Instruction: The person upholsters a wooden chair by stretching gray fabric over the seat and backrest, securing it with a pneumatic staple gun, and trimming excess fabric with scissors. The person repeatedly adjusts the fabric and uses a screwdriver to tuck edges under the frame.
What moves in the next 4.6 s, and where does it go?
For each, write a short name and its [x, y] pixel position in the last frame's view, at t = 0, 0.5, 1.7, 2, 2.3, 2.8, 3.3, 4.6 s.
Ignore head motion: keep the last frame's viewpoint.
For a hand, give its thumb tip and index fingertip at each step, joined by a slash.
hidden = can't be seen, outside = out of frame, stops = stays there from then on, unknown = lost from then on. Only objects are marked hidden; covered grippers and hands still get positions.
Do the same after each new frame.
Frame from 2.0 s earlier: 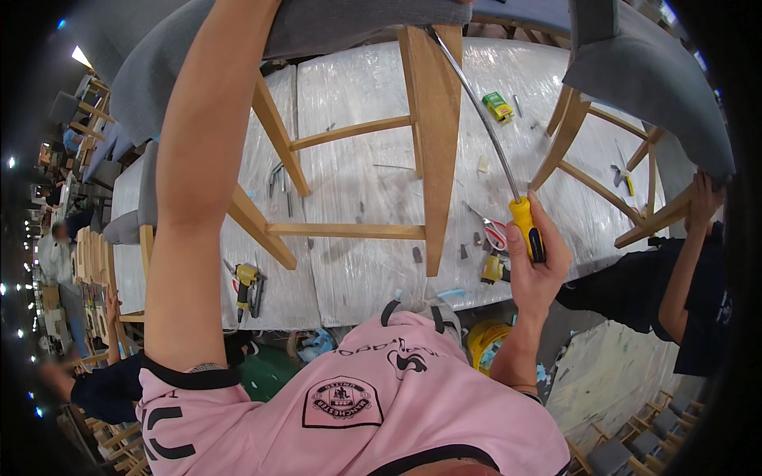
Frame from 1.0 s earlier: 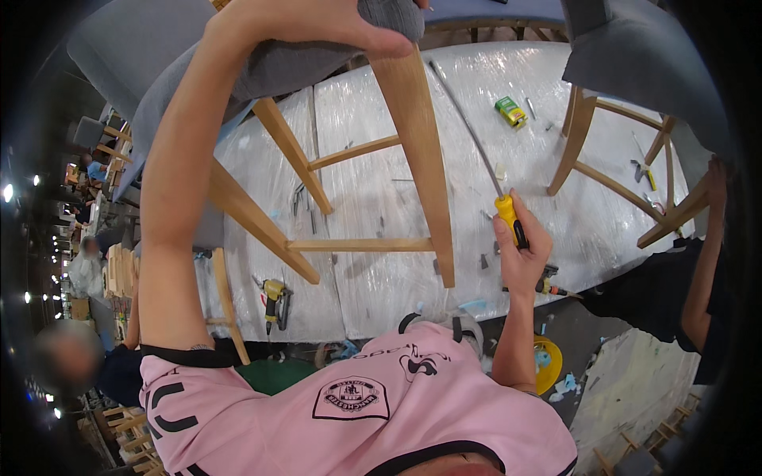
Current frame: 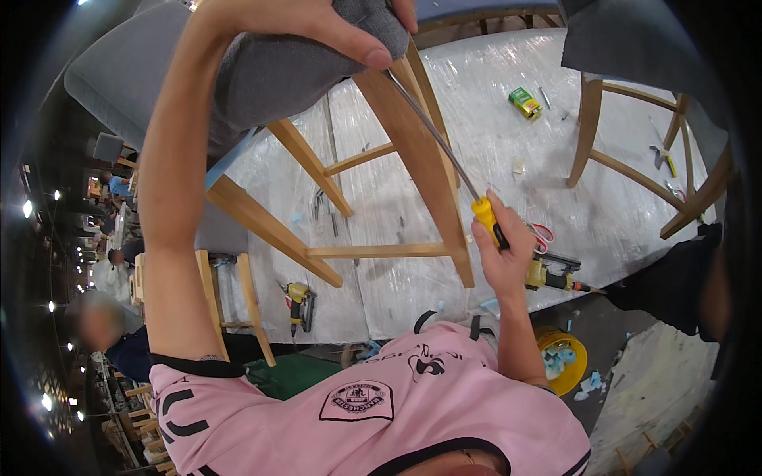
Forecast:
wooden chair with gray upholstery: [304, 113] [310, 114] [369, 156] [370, 157] [373, 156] [373, 151] [362, 126] [374, 98]
long screwdriver with yellow and black handle: [461, 174] [431, 157] [475, 198] [476, 202] [475, 203] [469, 206] [441, 200] [425, 193]
left hand: [388, 62]/[405, 24] [367, 43]/[386, 22] [366, 135]/[406, 97] [369, 145]/[410, 106] [368, 145]/[403, 106] [363, 144]/[401, 103] [352, 149]/[394, 109] [385, 130]/[425, 95]
right hand: [473, 222]/[487, 189] [439, 213]/[457, 178] [531, 239]/[507, 209] [532, 244]/[507, 212] [531, 245]/[507, 217] [523, 243]/[494, 217] [480, 233]/[468, 201] [467, 222]/[447, 191]

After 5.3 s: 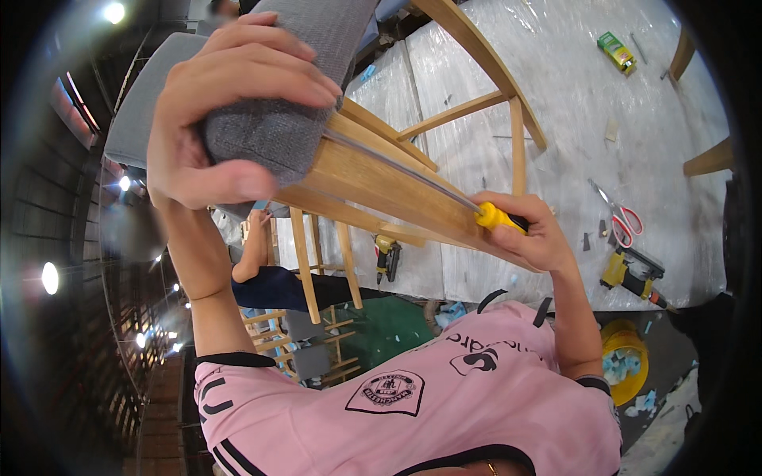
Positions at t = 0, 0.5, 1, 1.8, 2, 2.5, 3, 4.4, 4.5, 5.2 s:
wooden chair with gray upholstery: [310, 137] [295, 127] [311, 115] [273, 137] [289, 158] [330, 205] [244, 335] [221, 358] [217, 347] [301, 272]
long screwdriver with yellow and black handle: [443, 189] hidden hidden [481, 107] [530, 74] [645, 134] [611, 266] [529, 273] stops
left hand: [256, 205]/[274, 137] [177, 77]/[240, 40] outside [237, 10]/outside [258, 45]/[285, 23] [454, 133]/[414, 105] [295, 269]/[258, 275] [282, 325]/[267, 324] [310, 305]/[299, 296] [307, 262]/[324, 232]
right hand: [496, 238]/[476, 203] [626, 41]/outside unknown

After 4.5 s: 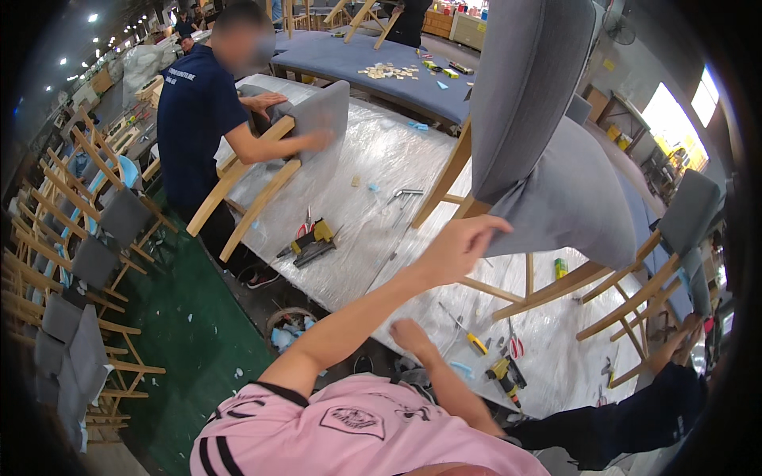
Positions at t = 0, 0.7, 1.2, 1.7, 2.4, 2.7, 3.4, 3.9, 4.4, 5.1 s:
wooden chair with gray upholstery: [554, 190] [546, 222] [548, 216] [559, 236] [549, 211] [539, 216] [525, 203] [519, 190] [519, 190] [538, 208]
scissors with red and white handles: [513, 342] [513, 342] [513, 346] [507, 348] [476, 324] [463, 288] [479, 276] [509, 296] [473, 321] [491, 272]
small triangular gray fabric scrap: hidden hidden hidden hidden hidden hidden [481, 238] [451, 269] [425, 294] [425, 294]
left hand: [494, 237]/[511, 225] [478, 203]/[492, 202] [495, 238]/[498, 211] [512, 227]/[485, 207] [472, 224]/[454, 224] [474, 228]/[454, 230] [477, 252]/[462, 251] [485, 316]/[486, 309] [512, 194]/[550, 209] [538, 232]/[551, 223]
right hand: [398, 330]/[398, 327] [461, 439]/[462, 444] [505, 353]/[507, 358] [500, 344]/[510, 339] [461, 330]/[465, 311] [442, 290]/[454, 268] [459, 271]/[469, 268] [492, 281]/[503, 282] [461, 330]/[477, 321] [474, 267]/[488, 266]

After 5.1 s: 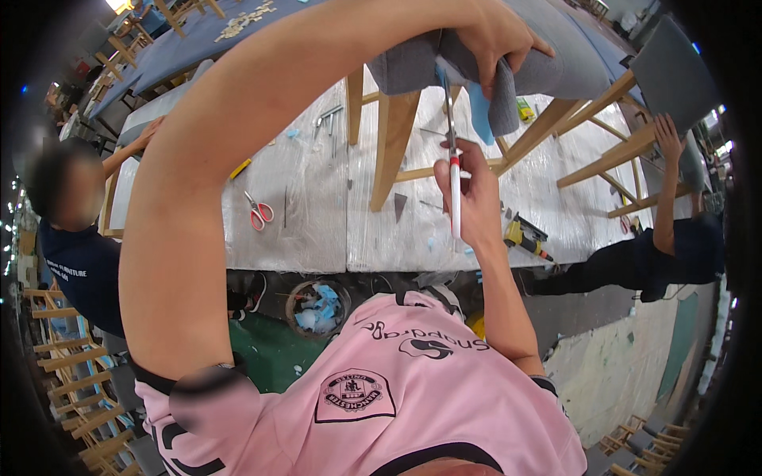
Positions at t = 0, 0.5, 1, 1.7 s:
wooden chair with gray upholstery: [470, 65] [470, 78] [472, 84] [477, 59]
scissors with red and white handles: [454, 161] [462, 142] [462, 130] [446, 247]
left hand: [483, 92]/[492, 73] [487, 73]/[489, 59] [495, 76]/[495, 59] [440, 106]/[425, 91]
right hand: [432, 164]/[446, 151] [439, 138]/[465, 129] [445, 121]/[463, 114] [442, 244]/[450, 236]

